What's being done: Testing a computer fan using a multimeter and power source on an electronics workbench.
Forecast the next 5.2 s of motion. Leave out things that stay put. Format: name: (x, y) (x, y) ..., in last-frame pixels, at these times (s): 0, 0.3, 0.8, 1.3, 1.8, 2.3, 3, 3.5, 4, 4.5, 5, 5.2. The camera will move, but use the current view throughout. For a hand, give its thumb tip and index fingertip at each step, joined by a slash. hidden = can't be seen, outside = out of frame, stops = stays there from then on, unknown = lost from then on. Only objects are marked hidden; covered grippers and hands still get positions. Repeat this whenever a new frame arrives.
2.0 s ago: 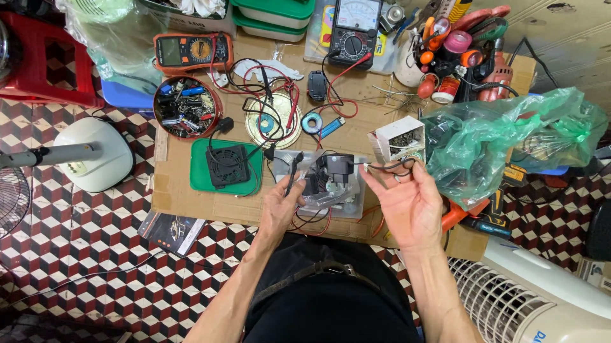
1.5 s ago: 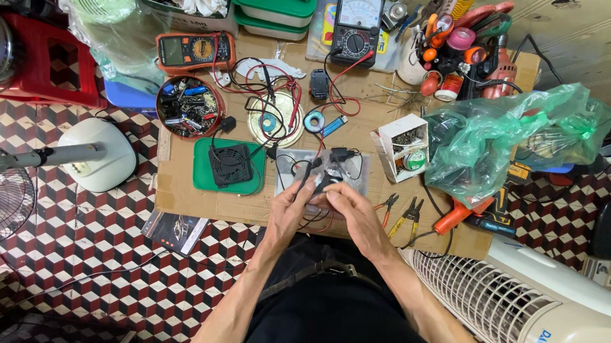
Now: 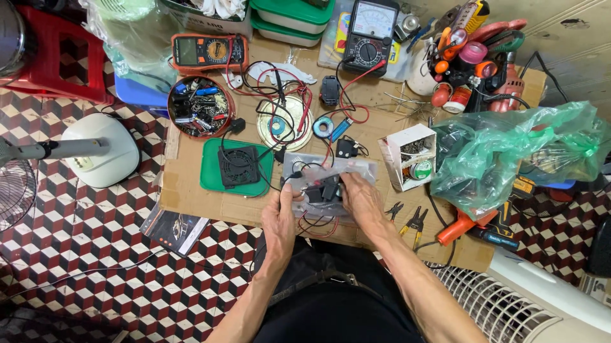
black computer fan with pale round label: (325, 191) (327, 190) (362, 166) (390, 114) (461, 67) (402, 113) (275, 171) stops
clear plastic bag: (325, 185) (327, 184) (353, 161) (365, 132) (385, 108) (399, 104) stops
black test probe: (287, 184) (291, 189) (340, 147) (378, 69) (321, 180) (325, 191) stops
left hand: (287, 188)/(300, 197) (300, 188)/(308, 188) (357, 151)/(355, 154) (382, 82)/(376, 72) (359, 152)/(350, 153) (354, 106)/(370, 99) (254, 164)/(269, 147) (257, 162)/(273, 152) (262, 162)/(278, 147) (257, 165)/(276, 149) stops
right hand: (345, 189)/(340, 175) (341, 203)/(340, 175) (363, 180)/(380, 155) (397, 118)/(408, 110) (463, 82)/(470, 79) (419, 133)/(413, 135) (277, 177)/(301, 156) (297, 163)/(294, 154) (302, 166)/(306, 154) (301, 166)/(294, 157) (296, 169)/(286, 162) (296, 169)/(287, 160)

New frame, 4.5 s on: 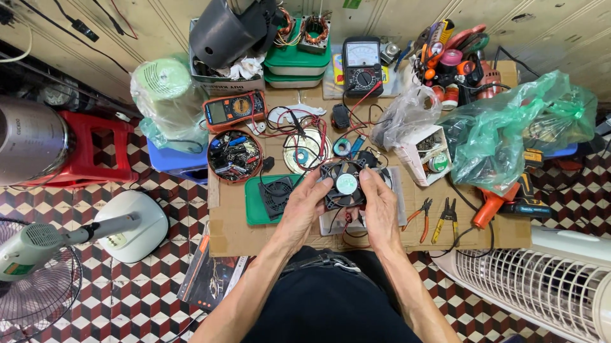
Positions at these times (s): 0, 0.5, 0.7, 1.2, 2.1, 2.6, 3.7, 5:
black computer fan with pale round label: (346, 184) (344, 187) (344, 187) (343, 187) (348, 180) (345, 182) (333, 199) (327, 186)
black test probe: (402, 182) (402, 182) (402, 182) (402, 182) (402, 182) (402, 182) (402, 182) (435, 177)
red test probe: (353, 212) (353, 212) (353, 212) (353, 212) (353, 212) (353, 212) (353, 212) (357, 200)
left hand: (328, 180)/(335, 166) (325, 181)/(333, 168) (325, 183)/(330, 169) (328, 185)/(324, 168) (340, 214)/(325, 164) (351, 217)/(320, 162) (315, 199)/(321, 218) (348, 199)/(352, 194)
right hand: (366, 173)/(352, 170) (362, 176)/(347, 174) (362, 176)/(348, 173) (363, 177)/(358, 168) (370, 177)/(362, 163) (372, 180)/(362, 166) (377, 208)/(370, 205) (423, 193)/(429, 189)

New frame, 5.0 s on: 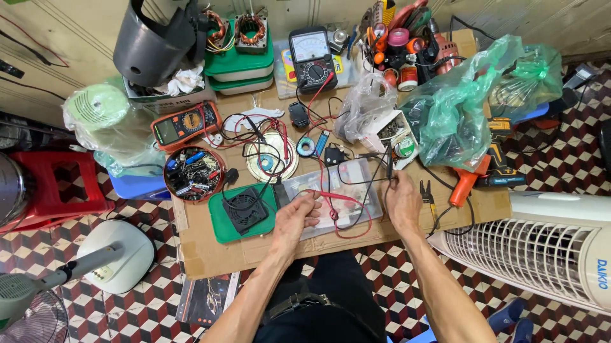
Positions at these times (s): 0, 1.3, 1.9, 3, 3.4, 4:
black computer fan with pale round label: (281, 194) (280, 203) (277, 198) (325, 203) (322, 213) (315, 204)
black test probe: (390, 167) (363, 175) stops
red test probe: (334, 196) (316, 180) (412, 166) (507, 109) (333, 184) (316, 182)
left hand: (310, 201)/(316, 195) (311, 185)/(321, 183) (339, 186)/(343, 189) (345, 201)/(341, 204) (254, 251)/(242, 249) (215, 229)/(211, 234)
right hand: (388, 182)/(394, 177) (316, 205)/(321, 194) (414, 158)/(420, 151) (475, 118)/(470, 118) (340, 201)/(352, 206) (305, 214)/(320, 177)

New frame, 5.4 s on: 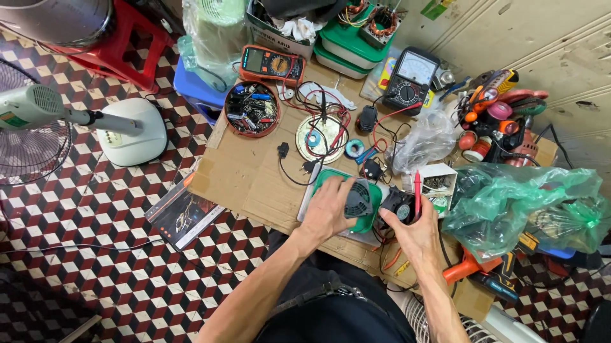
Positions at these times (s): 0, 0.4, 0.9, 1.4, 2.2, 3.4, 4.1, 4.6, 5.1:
black computer fan with pale round label: (400, 208) (351, 203) (352, 206) (352, 206) (352, 208) (350, 203) (354, 201) (360, 204) (360, 204)
black fan with grille cover: (356, 199) (252, 167) stops
black test probe: hidden hidden hidden (429, 220) (373, 185) (366, 188) (402, 221) (405, 223) (401, 216)
red test probe: (417, 193) (358, 183) (390, 191) (399, 244) (342, 227) (341, 229) (318, 229) (357, 248) (374, 248)
left hand: (353, 221)/(356, 179) (267, 177)/(235, 156) (377, 218)/(382, 227) (414, 240)/(415, 243) (336, 206)/(348, 211) (342, 210)/(346, 205) (347, 220)/(336, 214) (374, 242)/(373, 240) (382, 240)/(384, 234)
right hand: (383, 213)/(420, 195) (335, 212)/(365, 182) (404, 213)/(407, 206) (455, 252)/(432, 250) (377, 197)/(371, 195) (372, 169)/(364, 176) (394, 231)/(391, 236) (395, 235)/(389, 232) (397, 229)/(389, 225)

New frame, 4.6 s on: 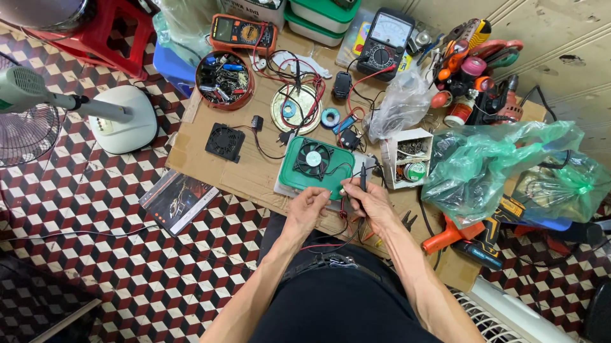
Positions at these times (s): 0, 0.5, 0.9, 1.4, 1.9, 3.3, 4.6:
black test probe: (363, 179) (361, 172) (360, 170) (360, 169) (360, 169) (360, 211) (352, 209)
red test probe: (310, 201) (330, 201) (332, 201) (333, 202) (334, 201) (342, 201) (340, 196)
left hand: (326, 194)/(327, 194) (335, 192)/(340, 189) (337, 192)/(341, 190) (337, 191)/(342, 189) (338, 190)/(343, 187) (345, 184)/(350, 182) (339, 182)/(346, 179)
right hand: (346, 186)/(342, 185) (347, 180)/(342, 178) (346, 179)/(340, 177) (347, 179)/(341, 177) (347, 179)/(341, 176) (361, 195)/(354, 184) (352, 190)/(346, 181)

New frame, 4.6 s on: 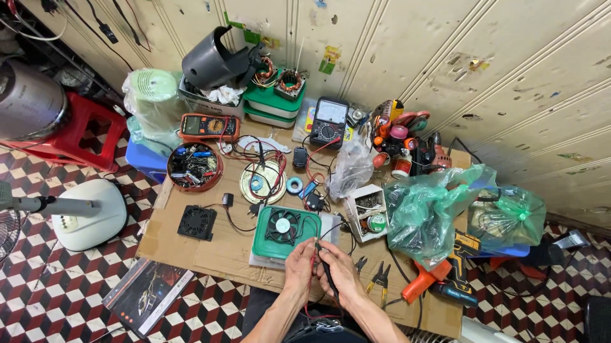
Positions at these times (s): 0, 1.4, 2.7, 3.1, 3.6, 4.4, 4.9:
black test probe: (327, 270) (330, 233) (333, 202) (333, 202) (333, 202) (333, 202) hidden
red test probe: (314, 259) (331, 215) (335, 193) (335, 193) (335, 193) (335, 193) hidden
orange digital multimeter: (209, 127) (209, 127) (216, 128) (214, 128) (274, 128) (258, 159) (245, 168)
small round metal motor: (356, 115) (356, 115) (356, 115) (357, 109) hidden hidden (274, 126)
left hand: (311, 245)/(317, 241) (265, 239)/(271, 236) (226, 136)/(221, 145) (222, 147)/(212, 149) (267, 146)/(260, 141) (253, 176)/(248, 177) (241, 187)/(235, 187)
right hand: (324, 251)/(317, 243) (339, 247)/(342, 224) (344, 123)/(352, 110) (347, 118)/(356, 102) (349, 109)/(352, 103) (363, 111)/(367, 104) (267, 125)/(278, 114)

